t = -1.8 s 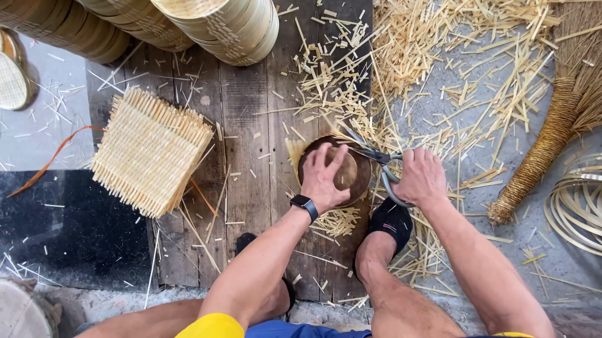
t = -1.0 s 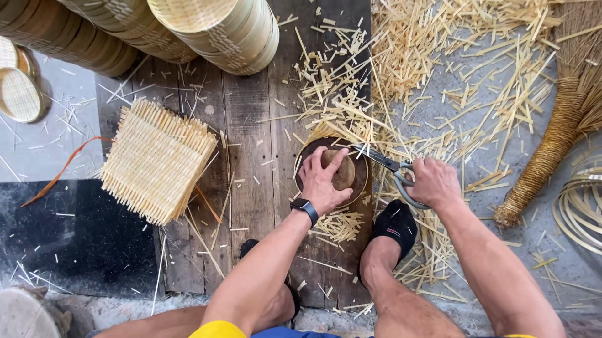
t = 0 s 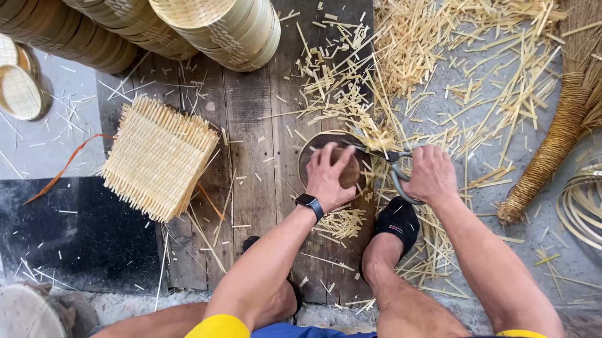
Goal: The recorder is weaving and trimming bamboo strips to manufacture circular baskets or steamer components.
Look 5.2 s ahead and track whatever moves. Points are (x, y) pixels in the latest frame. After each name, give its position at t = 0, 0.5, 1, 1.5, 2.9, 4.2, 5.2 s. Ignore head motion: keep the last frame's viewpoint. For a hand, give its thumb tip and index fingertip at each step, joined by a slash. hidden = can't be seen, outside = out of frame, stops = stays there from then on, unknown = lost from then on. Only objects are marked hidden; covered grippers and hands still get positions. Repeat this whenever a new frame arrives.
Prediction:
large metal scissors: (390, 157) (398, 162) (401, 158) (428, 140) (441, 145) stops
dark round wooden mold: (335, 166) (335, 168) (335, 170) (338, 173) (341, 178) (353, 173) (353, 184)
shallow round bamboo basket: (335, 167) (335, 169) (335, 171) (338, 174) (341, 178) (353, 156) (323, 116)
left hand: (352, 191)/(353, 148) (341, 197)/(356, 157) (347, 206)/(360, 158) (352, 198)/(363, 155) (314, 166)/(309, 165) (339, 153)/(341, 144) (309, 164)/(322, 153)
right hand: (395, 172)/(421, 159) (416, 172)/(423, 168) (422, 175)/(426, 169) (423, 161)/(438, 164) (374, 182)/(376, 184) (344, 179)/(373, 160) (371, 195)/(370, 186)

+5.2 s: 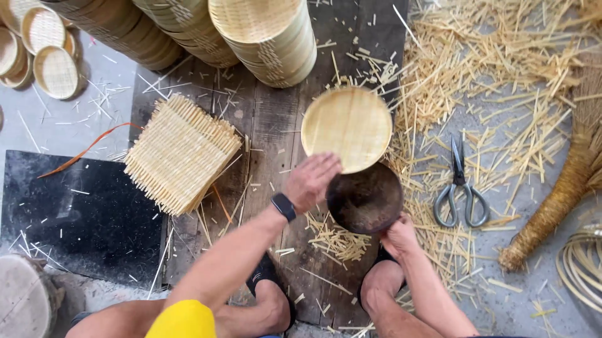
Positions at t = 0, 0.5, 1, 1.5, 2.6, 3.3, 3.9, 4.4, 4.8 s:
dark round wooden mold: (365, 198) (359, 192) (359, 192) (330, 177) (335, 175) stops
shallow round bamboo basket: (346, 130) outside outside stops
square woven bamboo mat: (181, 153) (181, 153) (181, 153) (162, 148) (205, 149) (203, 149) (155, 170) (160, 158) (159, 156)
left hand: (326, 174)/(340, 165) (237, 38)/(247, 27) (246, 53)/(238, 23) (194, 182)/(175, 162) (224, 202)/(207, 156) (178, 181)/(173, 183) (127, 197)/(122, 198) (194, 196)/(163, 172) (186, 199)/(170, 177)
right hand: (379, 212)/(379, 203) (394, 212)/(385, 212) (402, 207)/(385, 211) (361, 203)/(354, 212) (366, 203)/(360, 206) stops

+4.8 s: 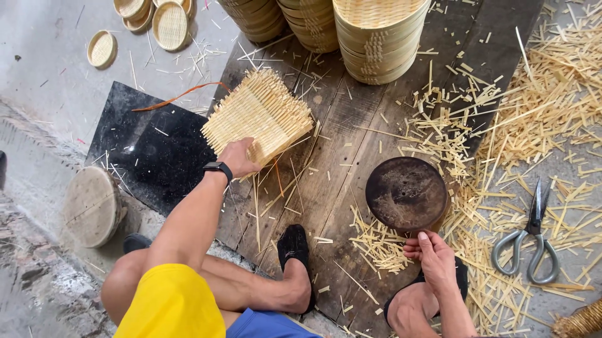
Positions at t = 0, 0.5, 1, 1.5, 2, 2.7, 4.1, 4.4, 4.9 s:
square woven bamboo mat: (257, 120) (353, 120) (419, 196) (432, 189) (423, 198) stops
thin bamboo hoop: hidden hidden hidden hidden outside (556, 312) (420, 220) (414, 219) (410, 224)
left hand: (258, 166)/(251, 142) (314, 180)/(332, 160) (374, 183)/(364, 167) (375, 174)/(371, 162) (328, 147)/(318, 132) (505, 246)/(523, 231) (382, 154)/(381, 171) (393, 158)/(379, 172) (396, 164)/(389, 179)
right hand: (422, 233)/(414, 232) (463, 227)/(443, 220) (446, 224)/(451, 218) (515, 242)/(524, 239) outside outside (528, 216)/(488, 213) (503, 212)/(478, 231) (496, 214)/(468, 233)

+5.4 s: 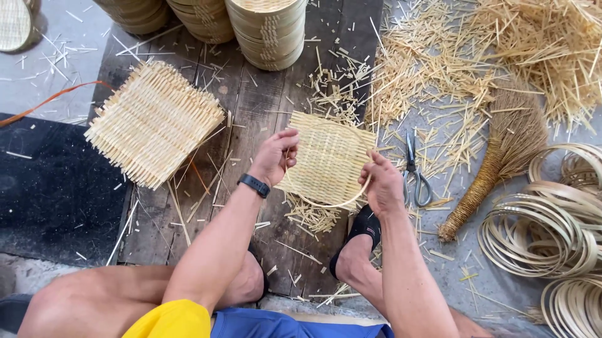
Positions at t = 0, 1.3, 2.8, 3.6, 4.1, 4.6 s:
dark round wooden mold: hidden hidden hidden hidden (337, 150) (316, 171)
square woven bamboo mat: (326, 160) (326, 160) (336, 160) (320, 169) (346, 137) (327, 168)
thin bamboo hoop: (328, 168) (322, 171) (327, 168) (319, 175) (341, 140) (316, 172)
left hand: (296, 137)/(297, 132) (289, 166)/(287, 159) (322, 139)/(324, 136) (317, 132)/(315, 132) (338, 149)/(337, 129) (330, 199)/(315, 168)
right hand: (374, 160)/(366, 150) (356, 168)/(360, 165) (301, 199)/(305, 167) (341, 134)/(335, 138) (477, 200)/(478, 203) (392, 205)/(410, 195)

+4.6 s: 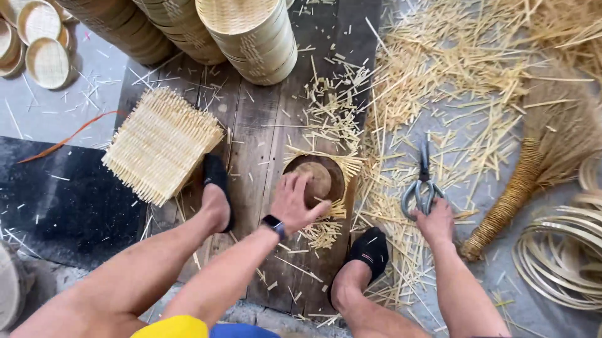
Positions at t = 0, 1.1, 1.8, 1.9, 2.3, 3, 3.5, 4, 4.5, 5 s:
large metal scissors: (424, 177) (392, 208) (359, 218) (356, 204) (376, 221) (377, 201) (378, 196) (374, 190) (381, 197) (377, 191)
dark round wooden mold: (314, 181) (319, 189) (317, 191) (319, 188) (319, 189) (326, 194) (323, 188) stops
square woven bamboo mat: (318, 181) (321, 191) (318, 192) (318, 189) (319, 190) (326, 194) (323, 188) stops
thin bamboo hoop: (314, 182) (319, 190) (317, 192) (319, 189) (319, 190) (326, 195) (323, 188) stops
left hand: (329, 210)/(313, 179) (331, 211)/(332, 172) (329, 215)/(336, 183) (329, 215)/(337, 184) (346, 208)/(317, 167) (337, 216)/(335, 172) (333, 217)/(338, 170) (329, 218)/(339, 175) (321, 220)/(342, 181) (330, 219)/(335, 172)
right hand: (414, 212)/(437, 200) (372, 223)/(379, 228) (348, 217)/(357, 227) (350, 221)/(360, 232) (371, 237)/(396, 229) (389, 212)/(399, 212) (390, 210)/(399, 206) (383, 205)/(395, 201) (390, 209)/(402, 207) (388, 205)/(398, 201)

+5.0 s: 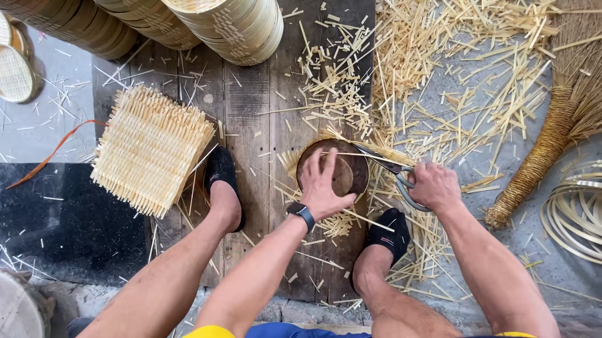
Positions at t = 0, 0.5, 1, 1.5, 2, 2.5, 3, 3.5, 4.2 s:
large metal scissors: (396, 169) (395, 169) (396, 168) (392, 164) (389, 166) (414, 145) (442, 151) stops
dark round wooden mold: (333, 174) (333, 173) (330, 170) (329, 170) (328, 175) (331, 175) (338, 182) stops
square woven bamboo mat: (333, 174) (333, 173) (330, 170) (329, 170) (328, 175) (331, 175) (338, 182) stops
thin bamboo hoop: (333, 174) (333, 173) (330, 170) (329, 170) (328, 175) (331, 175) (338, 182) stops
left hand: (347, 206)/(347, 156) (337, 203)/(349, 161) (346, 198)/(344, 153) (347, 190)/(330, 145) (343, 196)/(344, 152) (337, 201)/(353, 162) (336, 143)/(329, 141) (340, 150)/(335, 149) (309, 175)/(306, 173)
right hand: (409, 181)/(420, 175) (412, 177)/(422, 174) (408, 177)/(421, 172) (406, 174)/(418, 169) (393, 180)/(415, 168) (411, 163)/(432, 161) (373, 181)/(375, 175) (367, 181)/(370, 181) (371, 192)/(371, 193)

